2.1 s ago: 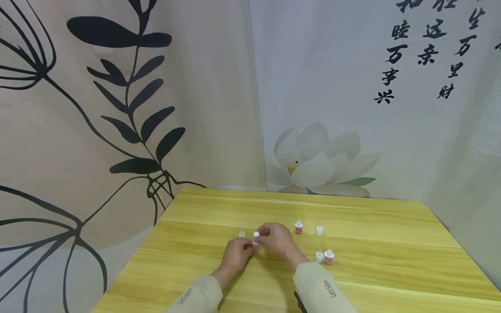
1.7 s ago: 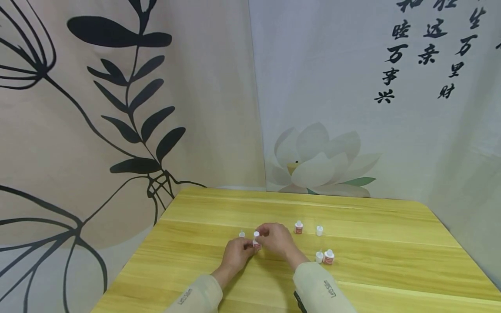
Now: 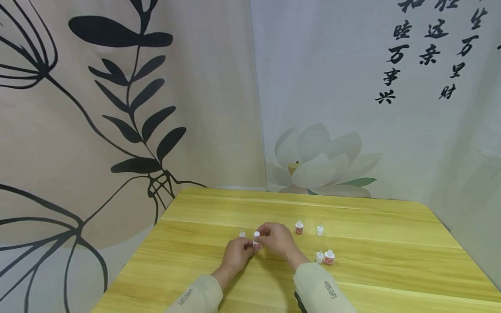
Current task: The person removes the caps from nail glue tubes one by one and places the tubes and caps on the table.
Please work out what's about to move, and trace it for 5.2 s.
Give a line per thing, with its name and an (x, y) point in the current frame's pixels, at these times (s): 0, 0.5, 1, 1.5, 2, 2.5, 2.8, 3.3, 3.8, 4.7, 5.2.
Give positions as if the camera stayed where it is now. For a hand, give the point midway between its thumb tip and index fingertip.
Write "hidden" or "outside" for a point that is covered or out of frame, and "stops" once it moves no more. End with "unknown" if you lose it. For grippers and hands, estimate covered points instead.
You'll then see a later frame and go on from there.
white nail glue brush cap: (257, 236) (257, 236) (256, 235) (257, 235) (258, 232) (258, 231) (261, 229) (263, 227) (265, 226) (272, 221) (273, 221)
right hand: (252, 235) (252, 235) (251, 236) (251, 235) (253, 233) (253, 231) (255, 229) (257, 227) (259, 227) (267, 217) (268, 219)

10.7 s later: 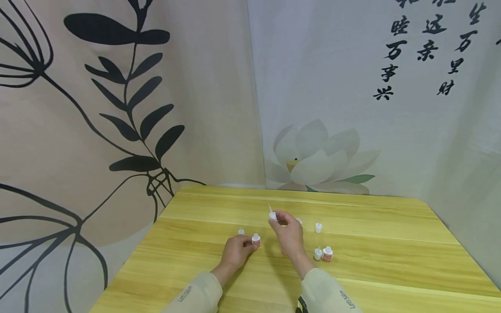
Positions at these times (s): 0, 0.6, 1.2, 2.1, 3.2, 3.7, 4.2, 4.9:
white nail glue brush cap: (272, 217) (267, 217) (263, 224) (260, 240) (262, 251) (262, 251) (263, 253) (263, 255)
right hand: (266, 215) (261, 218) (257, 225) (254, 242) (256, 253) stops

